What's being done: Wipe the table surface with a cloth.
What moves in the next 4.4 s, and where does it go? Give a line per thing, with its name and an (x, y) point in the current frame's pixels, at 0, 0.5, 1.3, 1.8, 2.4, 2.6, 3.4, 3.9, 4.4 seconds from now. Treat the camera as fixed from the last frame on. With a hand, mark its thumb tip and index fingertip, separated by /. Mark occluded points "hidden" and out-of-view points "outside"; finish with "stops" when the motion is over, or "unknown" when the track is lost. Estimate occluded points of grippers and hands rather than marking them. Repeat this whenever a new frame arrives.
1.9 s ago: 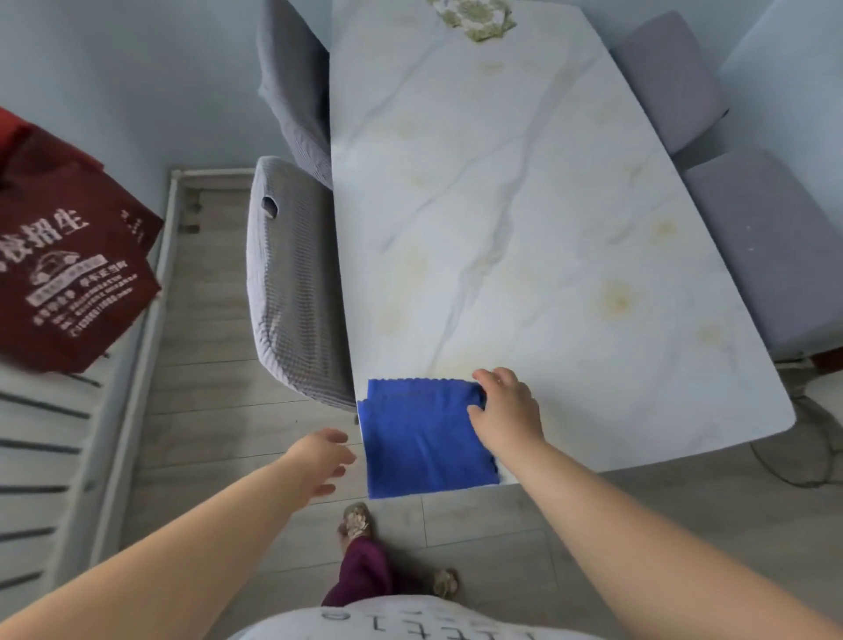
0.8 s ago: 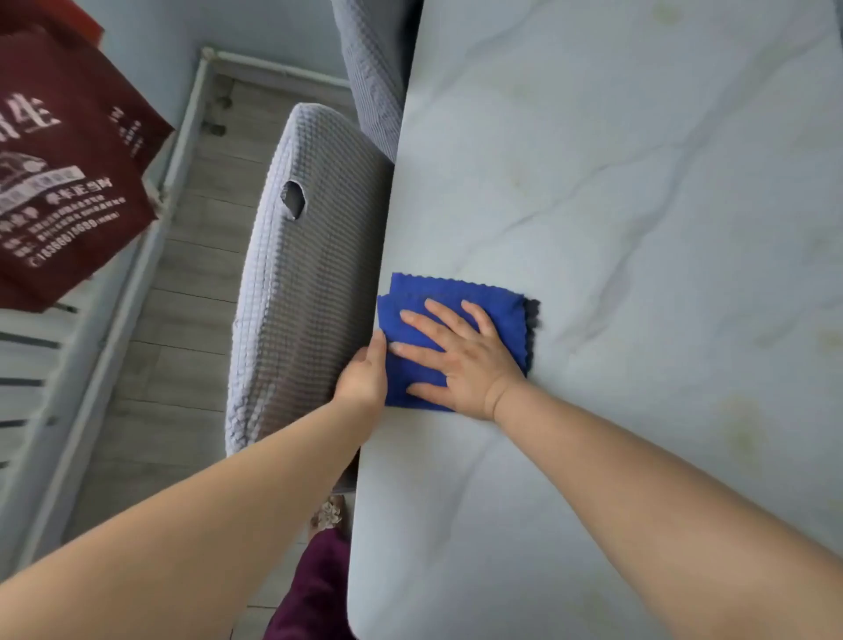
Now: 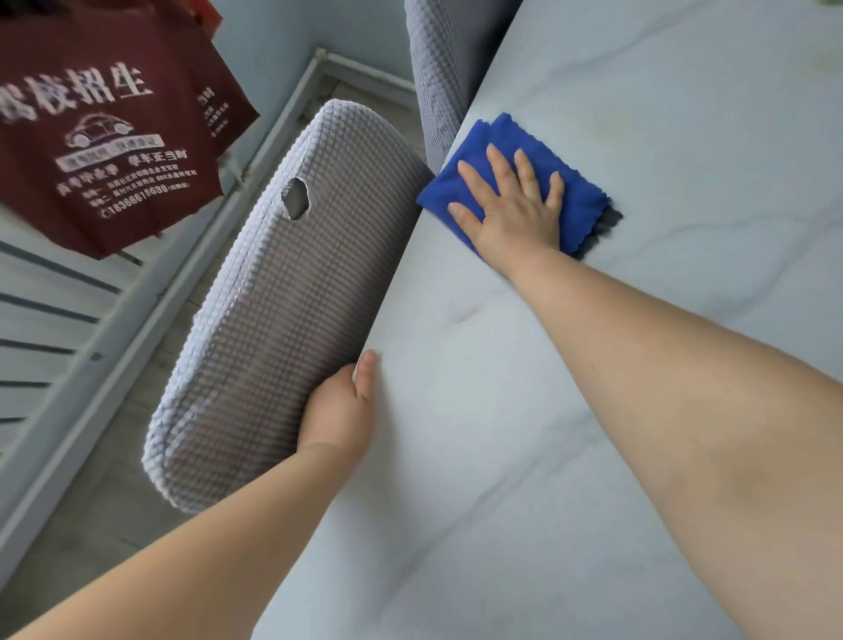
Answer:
blue cleaning cloth: (516, 193) (457, 442) (439, 605) (583, 280) (576, 335) (544, 469) outside (679, 328) (684, 325)
left hand: (367, 350)/(370, 387) (361, 364)/(369, 371) (406, 435)/(408, 385) (406, 433)/(404, 385) (410, 432)/(405, 383) (408, 433)/(406, 382) (519, 472)/(527, 422) (514, 459)/(518, 413) (516, 458)/(518, 411)
right hand: (455, 204)/(469, 164) (375, 464)/(391, 402) outside/(378, 601) (538, 304)/(523, 258) (517, 350)/(528, 295) (477, 495)/(486, 427) outside/(499, 622) (641, 344)/(618, 293) (629, 340)/(629, 291)

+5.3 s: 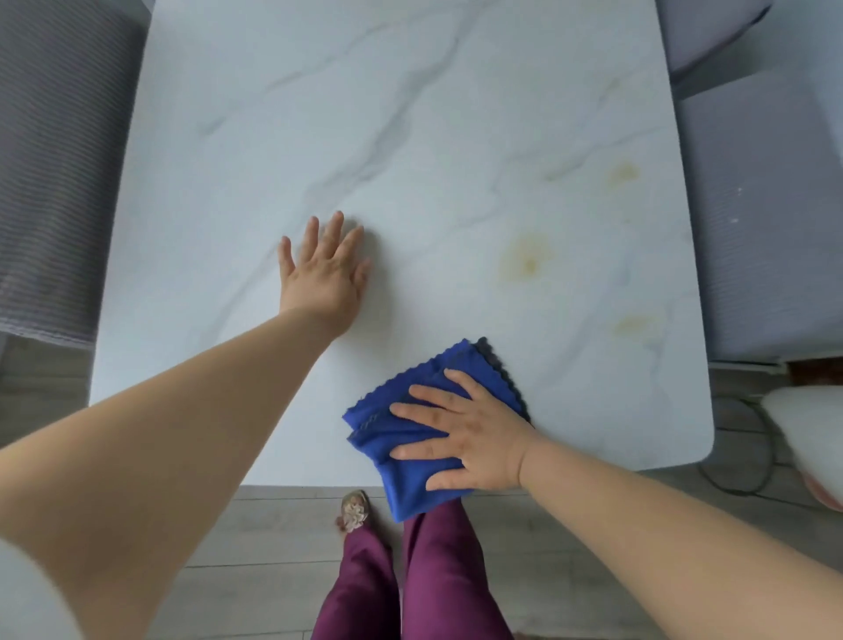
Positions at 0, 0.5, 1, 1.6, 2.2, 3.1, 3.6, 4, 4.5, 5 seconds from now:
blue cleaning cloth: (436, 426) (470, 227) (466, 80) (509, 249) (538, 424) (548, 88) (577, 146) (618, 313) (650, 400) (653, 201)
left hand: (361, 258)/(354, 229) (387, 211)/(379, 191) (388, 211)/(373, 188) (385, 217)/(377, 188) (461, 265)/(453, 230) (470, 246)/(451, 219) (472, 243)/(452, 216) (522, 274)/(508, 239) (591, 297)/(578, 267) (596, 200)/(585, 176)
right hand: (426, 471)/(393, 442) (447, 254)/(426, 228) (436, 93)/(425, 64) (475, 271)/(466, 237) (534, 466)/(501, 437) (519, 107)/(507, 77) (544, 162)/(535, 132) (591, 343)/(569, 306) (636, 439)/(606, 398) (636, 222)/(610, 194)

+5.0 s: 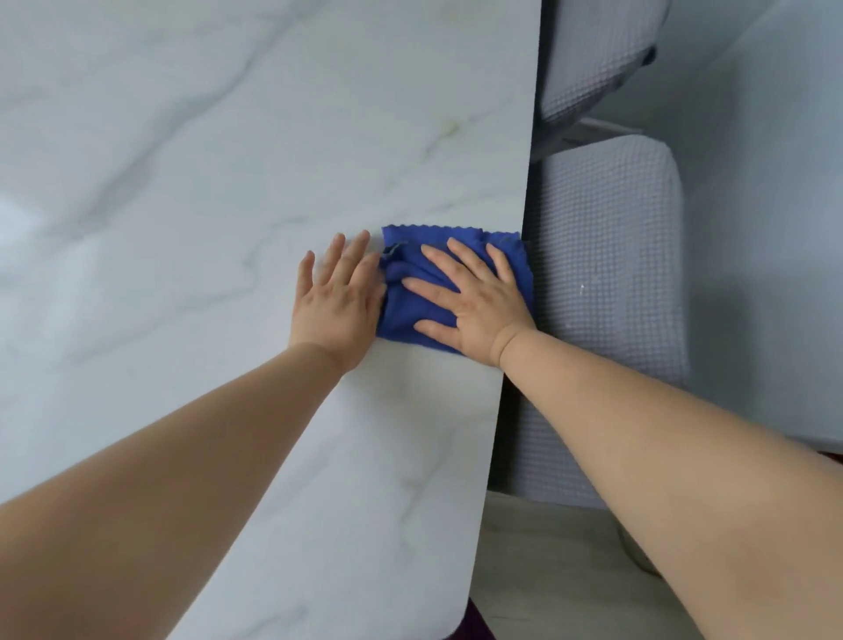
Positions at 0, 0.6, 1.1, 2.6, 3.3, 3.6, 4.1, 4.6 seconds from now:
blue cleaning cloth: (454, 289) (479, 140) (462, 295) outside outside (751, 133) (578, 68) (508, 75)
left hand: (373, 284)/(374, 248) (380, 279)/(375, 251) (367, 316)/(366, 273) outside/(650, 560) outside (699, 108)/(700, 101) (526, 64)/(518, 64) (445, 117)/(402, 131)
right hand: (421, 317)/(409, 273) (446, 161)/(439, 120) (428, 324)/(428, 273) outside outside (802, 76)/(776, 40) outside (513, 70)/(462, 78)

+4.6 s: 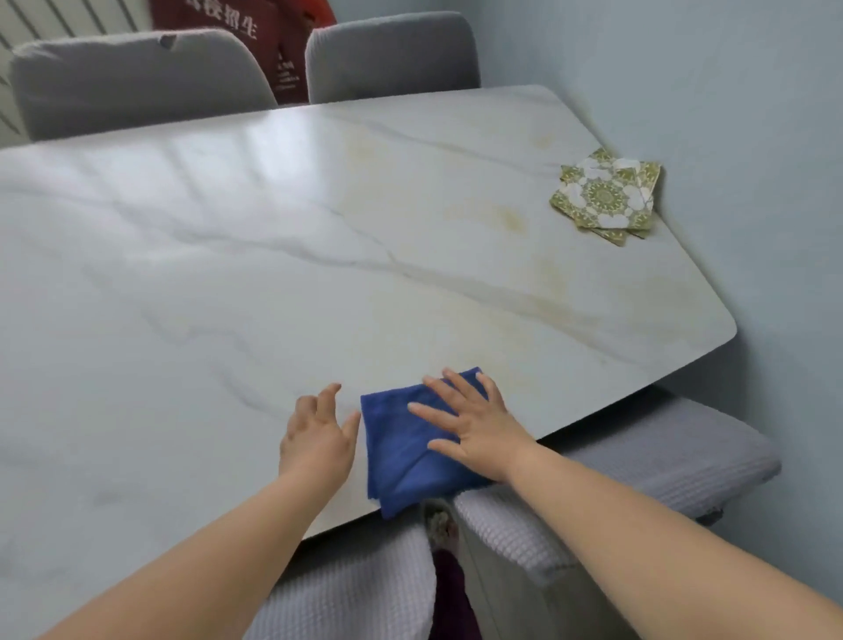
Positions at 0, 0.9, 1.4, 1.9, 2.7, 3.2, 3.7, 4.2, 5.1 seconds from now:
blue cleaning cloth: (429, 438) (365, 229) (385, 279) (464, 415) (460, 272) (432, 210) (526, 357) (570, 357) (485, 193)
left hand: (352, 407)/(332, 381) (332, 347)/(325, 345) (332, 356)/(323, 349) (414, 393)/(407, 366) (424, 313)/(396, 295) (421, 316)/(396, 298) (435, 330)/(413, 308) (498, 323)/(477, 297) (498, 287)/(472, 275)
right hand: (424, 440)/(411, 402) (348, 241)/(329, 225) (366, 289)/(349, 266) (450, 439)/(422, 408) (452, 280)/(427, 252) (419, 214)/(412, 188) (522, 379)/(494, 350) (571, 379)/(538, 352) (475, 205)/(458, 185)

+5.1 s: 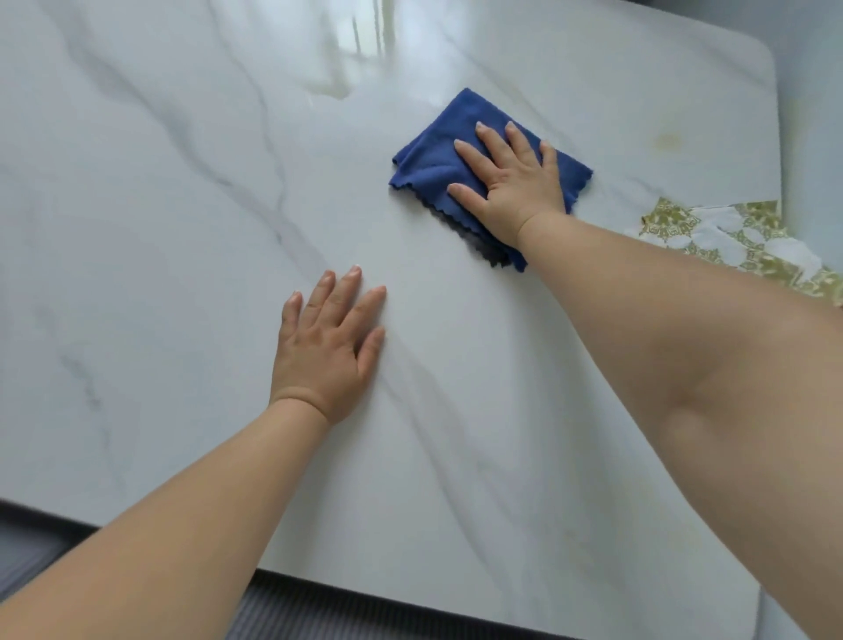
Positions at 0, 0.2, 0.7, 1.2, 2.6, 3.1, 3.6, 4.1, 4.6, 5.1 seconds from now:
blue cleaning cloth: (490, 178) (475, 247) (503, 512) (662, 550) (660, 517) (690, 525) (677, 437) (678, 285) (677, 229) (691, 108)
stack of green and white patterned napkins: (738, 244) (738, 244) (738, 244) (738, 244) (714, 289) (511, 309) (507, 334) (440, 371) (454, 391) (454, 391)
left hand: (375, 330)/(374, 290) (369, 324)/(365, 283) (364, 334)/(367, 289) (501, 387)/(515, 336) (770, 286)/(728, 241) (560, 340)/(515, 295) (573, 393)/(538, 328) (475, 369)/(412, 263) (559, 245)/(545, 201) (564, 212)/(553, 170)
right hand: (453, 188)/(460, 146) (440, 259)/(452, 209) (467, 537)/(473, 467) (625, 567)/(621, 484) (631, 504)/(639, 451) (658, 521)/(658, 444) (631, 461)/(617, 390) (627, 301)/(638, 253) (630, 244)/(641, 199) (647, 120)/(662, 86)

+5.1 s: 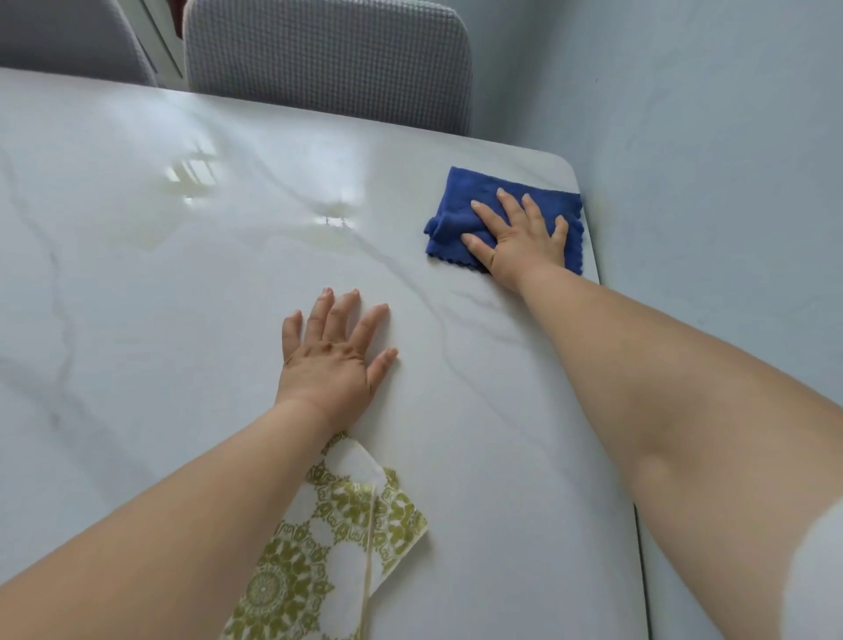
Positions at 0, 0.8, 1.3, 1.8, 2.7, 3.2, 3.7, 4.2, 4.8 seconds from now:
blue cleaning cloth: (506, 224) (524, 306) (512, 172) (446, 296) (359, 294) (357, 158) (335, 173) (220, 313) (163, 283)
left hand: (390, 344)/(379, 299) (389, 346)/(380, 301) (390, 346)/(380, 299) (385, 353)/(364, 305) (154, 380)/(194, 327) (178, 378)/(198, 340) (174, 377)/(196, 336) (95, 377)/(131, 342) (24, 301)/(40, 272)
right hand: (468, 239)/(479, 205) (484, 324)/(495, 280) (473, 177)/(488, 149) (398, 313)/(410, 268) (315, 307)/(335, 269) (317, 169)/(335, 143) (291, 179)/(311, 152) (157, 328)/(190, 280) (109, 294)/(150, 253)

